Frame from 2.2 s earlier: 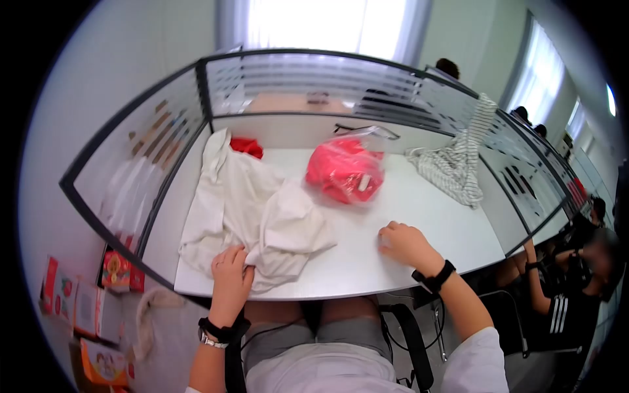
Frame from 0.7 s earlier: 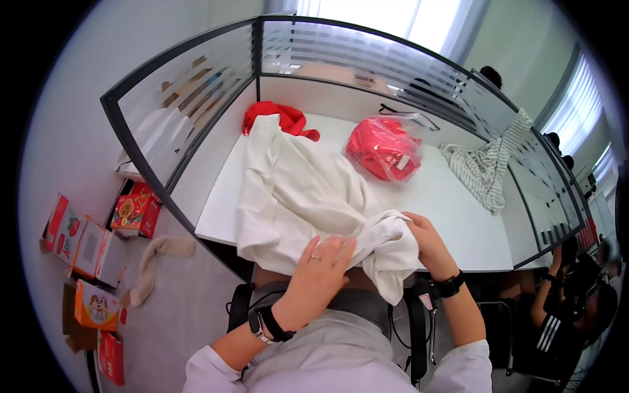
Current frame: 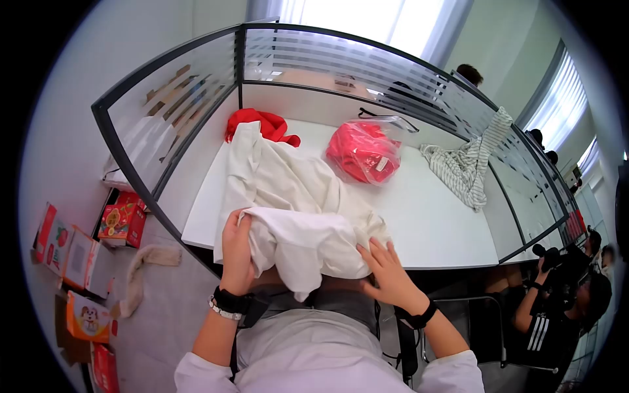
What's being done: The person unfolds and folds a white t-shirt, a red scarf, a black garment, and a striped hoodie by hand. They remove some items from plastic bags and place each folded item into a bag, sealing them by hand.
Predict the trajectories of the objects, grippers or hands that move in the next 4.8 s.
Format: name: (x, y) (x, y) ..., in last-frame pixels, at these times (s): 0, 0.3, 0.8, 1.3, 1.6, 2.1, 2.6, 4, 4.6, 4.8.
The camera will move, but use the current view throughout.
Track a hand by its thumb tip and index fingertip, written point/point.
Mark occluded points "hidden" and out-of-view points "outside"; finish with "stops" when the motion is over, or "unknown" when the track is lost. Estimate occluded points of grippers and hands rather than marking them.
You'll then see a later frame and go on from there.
white printed t-shirt: (295, 211) (298, 214) (314, 231) (282, 234) (300, 257) (286, 63) (343, 99) (317, 155) (304, 172) (306, 177)
left hand: (250, 211)/(257, 206) (243, 214)/(242, 196) (287, 303)/(280, 283) (373, 322)/(371, 263) (302, 238)/(328, 238) unknown
right hand: (367, 276)/(359, 246) (379, 254)/(368, 241) (436, 228)/(439, 212) (366, 276)/(349, 241) (372, 247)/(361, 216) (430, 77)/(425, 57) (541, 34)/(547, 44) (377, 44)/(382, 11) (387, 222)/(376, 215) (372, 191)/(376, 188)

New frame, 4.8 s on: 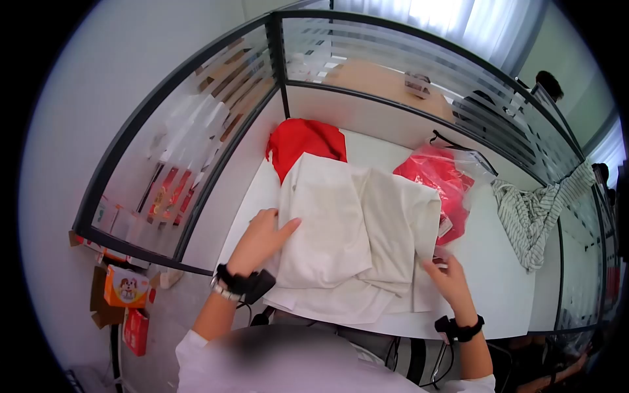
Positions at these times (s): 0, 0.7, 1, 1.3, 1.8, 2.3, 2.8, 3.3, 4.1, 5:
white printed t-shirt: (352, 238) (351, 273) (350, 278) (374, 279) (567, 234) hidden hidden hidden hidden hidden
red fringed scarf: (307, 140) (307, 140) (307, 140) (307, 140) (307, 140) (306, 206) (304, 206) (301, 205) (381, 284) (397, 294)
left hand: (296, 221)/(275, 209) (281, 262)/(272, 251) (279, 269)/(278, 255) (389, 335)/(400, 305) (353, 347)/(367, 331) (320, 254)/(309, 235) (302, 238)/(298, 237) (294, 231)/(292, 232) (308, 265)/(301, 260) (344, 280)/(335, 281)
right hand: (425, 260)/(431, 249) (407, 286)/(401, 272) (393, 295)/(389, 284) (394, 297)/(382, 287) (587, 252)/(592, 235) (418, 291)/(411, 271) (357, 271)/(343, 259) (334, 245)/(321, 233) (455, 281)/(442, 268) (467, 289)/(452, 272)

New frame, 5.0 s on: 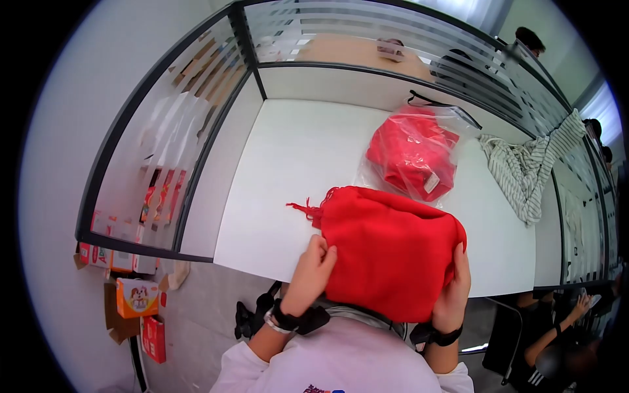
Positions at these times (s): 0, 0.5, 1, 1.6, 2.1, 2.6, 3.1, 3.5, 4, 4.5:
red fringed scarf: (388, 253) (378, 233) (373, 231) (376, 235) (381, 233) (381, 234) (388, 241) (397, 176) (471, 131) (404, 189)
left hand: (336, 247)/(328, 249) (267, 200)/(265, 160) (286, 202)/(279, 179) (317, 213)/(304, 216) (315, 218)/(309, 209) (330, 220)/(333, 214) (326, 219)/(338, 213) (300, 111)/(315, 101) unknown
right hand: (460, 242)/(443, 227) (509, 222)/(488, 216) (466, 218)/(454, 207) (445, 242)/(441, 224) (455, 238)/(450, 231) (455, 244)/(446, 240) (484, 235)/(472, 233) (533, 214)/(520, 200) unknown

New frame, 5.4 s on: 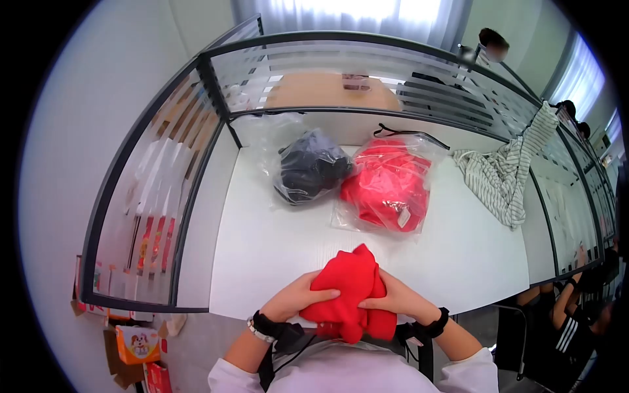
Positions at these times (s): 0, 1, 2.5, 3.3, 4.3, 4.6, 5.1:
red fringed scarf: (351, 293) (551, 192) stops
left hand: (339, 290)/(343, 275) (304, 340)/(308, 339) (306, 323)/(312, 318) (292, 300)/(290, 293) (262, 304)/(262, 301) stops
right hand: (361, 302)/(359, 272) (416, 370)/(415, 377) (399, 357)/(401, 360) outside (416, 271)/(398, 241) (411, 263)/(480, 288) (460, 301)/(483, 279)

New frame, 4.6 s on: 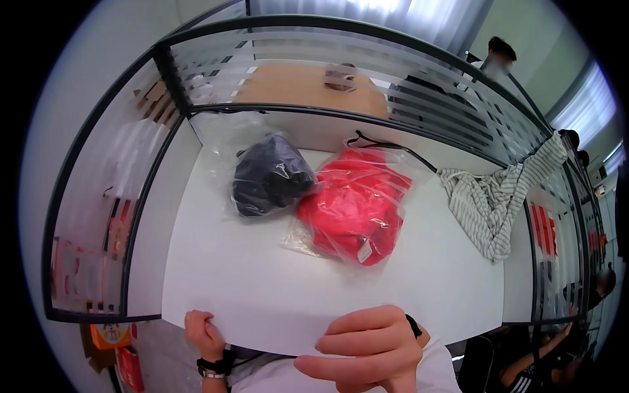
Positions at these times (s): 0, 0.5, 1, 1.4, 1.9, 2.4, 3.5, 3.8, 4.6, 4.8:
right hand: (329, 362)/outside outside (474, 392)/outside outside outside outside/(452, 383) (288, 388)/outside (292, 357)/(272, 362) outside outside

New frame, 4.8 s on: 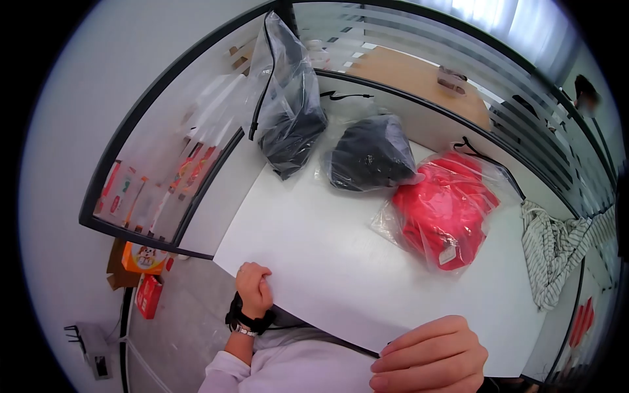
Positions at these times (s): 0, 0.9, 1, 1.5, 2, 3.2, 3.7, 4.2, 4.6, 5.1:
clear plastic bag with black garment: (288, 116) (288, 116) (288, 116) (288, 116) (288, 116) (287, 82) (292, 55) (364, 170) (385, 182) (352, 281)
left hand: (264, 276)/(267, 273) (262, 276)/(266, 272) (262, 276)/(266, 272) (265, 275)/(266, 276) (269, 276)/(273, 277) (247, 70)/(250, 58) unknown
right hand: outside (380, 262)/(346, 235) (371, 269)/(343, 235) (293, 342)/(279, 336) (380, 364)/(385, 344) (485, 373)/(485, 369) (474, 365)/(476, 362) (465, 365)/(467, 362) (447, 361)/(443, 348) (416, 344)/(427, 313)

